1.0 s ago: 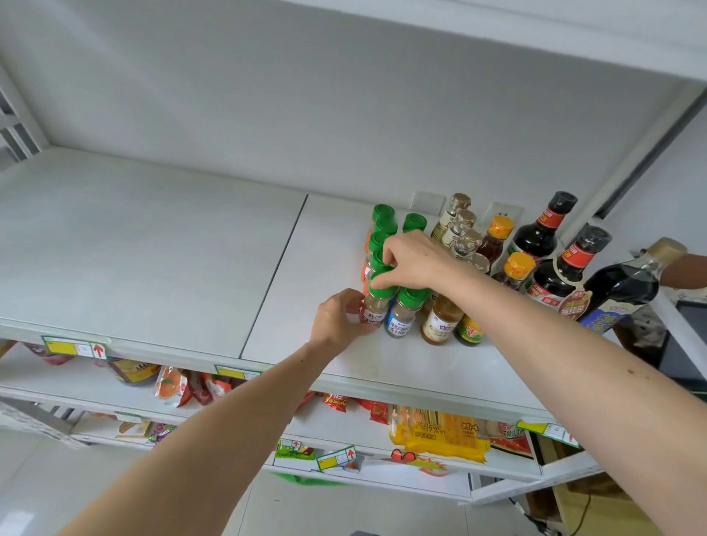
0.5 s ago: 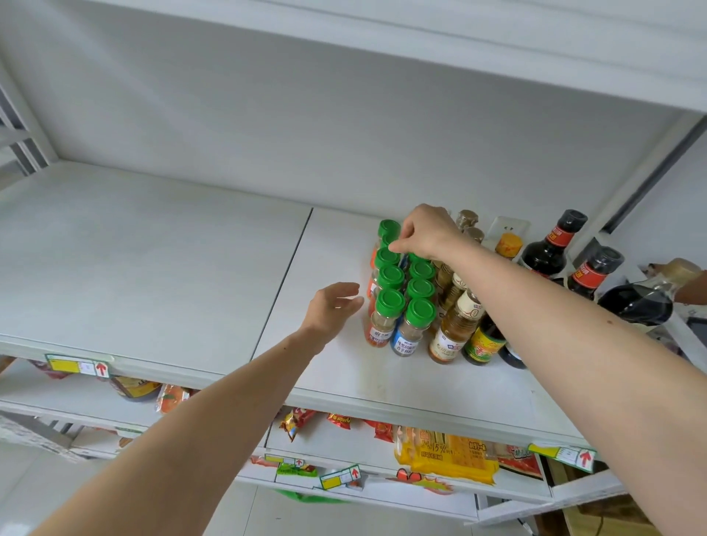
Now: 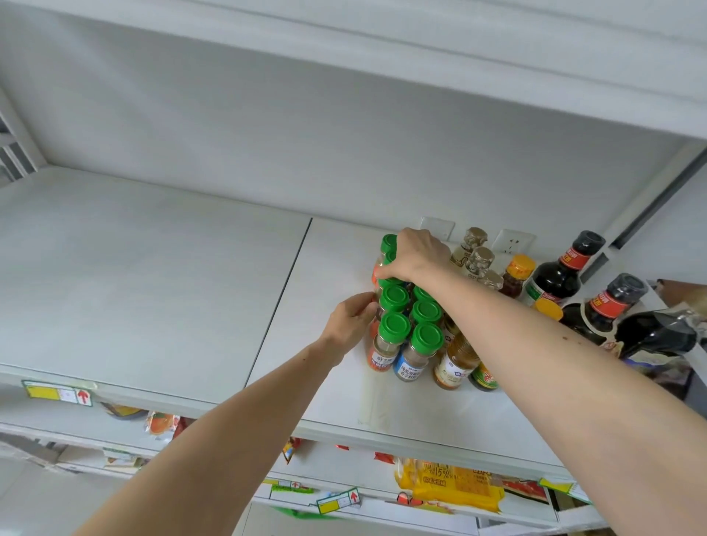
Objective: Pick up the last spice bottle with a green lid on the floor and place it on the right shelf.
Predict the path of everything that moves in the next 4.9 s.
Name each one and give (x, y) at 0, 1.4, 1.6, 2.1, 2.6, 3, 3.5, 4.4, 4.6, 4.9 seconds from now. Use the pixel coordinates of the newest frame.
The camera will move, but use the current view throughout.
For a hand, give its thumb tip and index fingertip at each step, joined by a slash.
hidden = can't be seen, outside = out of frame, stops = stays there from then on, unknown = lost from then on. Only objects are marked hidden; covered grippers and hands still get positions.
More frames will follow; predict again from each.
left hand: (375, 304)/(388, 299) (379, 260)/(388, 263) (382, 259)/(393, 264) (382, 260)/(389, 267) (370, 297)/(376, 305) (376, 341)/(374, 334) (389, 367)/(383, 345) stops
right hand: (377, 277)/(399, 256) (380, 245)/(398, 242) (385, 248)/(401, 240) (385, 242)/(403, 242) (377, 258)/(397, 264) (373, 318)/(399, 302) (383, 325)/(404, 310) (425, 362)/(416, 320) stops

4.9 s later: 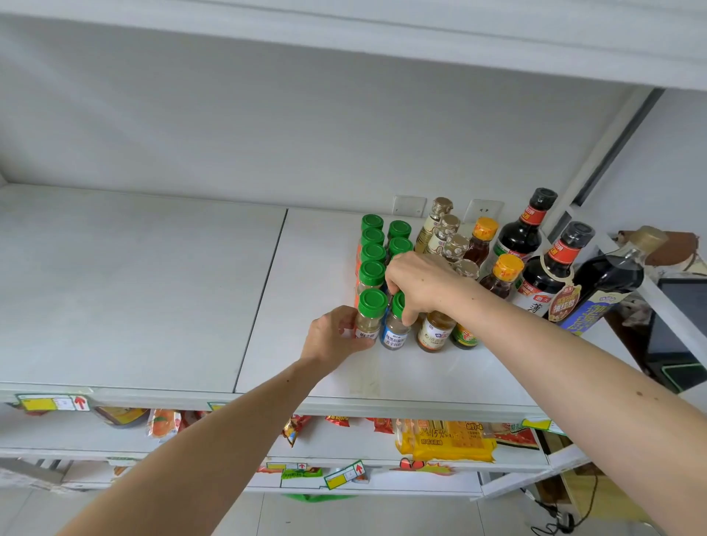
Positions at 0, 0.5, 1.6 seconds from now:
left hand: (374, 342)/(364, 321) (365, 345)/(352, 313) (358, 272)/(369, 267)
right hand: (401, 326)/(394, 289) (406, 315)/(395, 278) (400, 265)/(381, 256)

